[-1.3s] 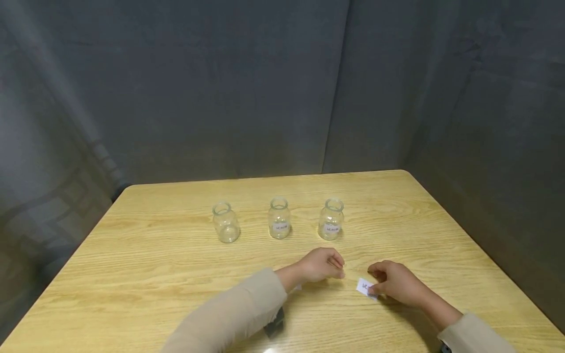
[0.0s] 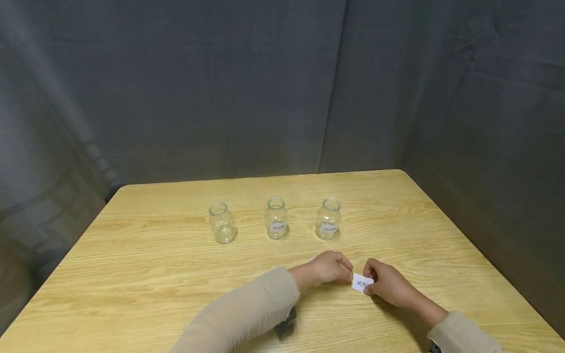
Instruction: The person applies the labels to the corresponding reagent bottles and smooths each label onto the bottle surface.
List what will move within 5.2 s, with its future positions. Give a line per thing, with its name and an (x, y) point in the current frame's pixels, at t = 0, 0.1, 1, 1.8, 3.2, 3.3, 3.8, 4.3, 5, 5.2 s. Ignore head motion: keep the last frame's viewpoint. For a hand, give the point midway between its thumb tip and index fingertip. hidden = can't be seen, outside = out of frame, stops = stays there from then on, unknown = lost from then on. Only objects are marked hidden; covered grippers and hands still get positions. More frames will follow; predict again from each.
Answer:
white handwritten label: (363, 283) (362, 281) (342, 248) (320, 242) (305, 245) (304, 245) (300, 243) (300, 247) stops
left hand: (357, 279) (357, 279) (338, 246) (316, 240) (299, 246) (298, 246) (296, 245) (301, 247) stops
right hand: (370, 287) (368, 283) (349, 246) (326, 241) (308, 243) (308, 244) (308, 245) (304, 249) stops

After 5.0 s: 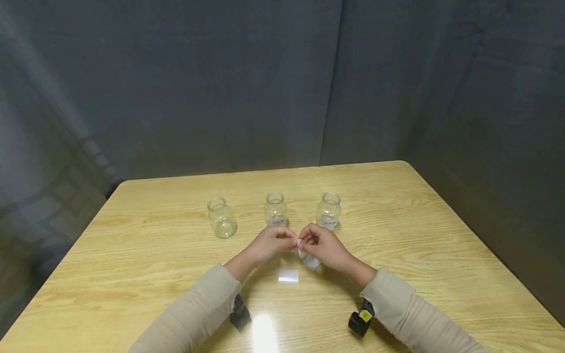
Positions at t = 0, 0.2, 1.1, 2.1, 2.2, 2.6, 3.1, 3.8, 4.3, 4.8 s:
white handwritten label: (299, 246) (299, 247) (297, 247) (283, 246) (282, 247) (275, 243) (261, 240) (248, 233) (234, 233) (225, 230)
white label backing paper: hidden hidden (293, 249) (271, 251) (267, 253) (259, 267) (252, 276) stops
left hand: (301, 243) (301, 245) (294, 246) (265, 253) (261, 256) (253, 261) (253, 245) (243, 237) (228, 236) (220, 234)
right hand: (302, 246) (302, 246) (299, 247) (288, 242) (286, 241) (277, 239) (262, 236) (254, 232) (243, 232) (234, 229)

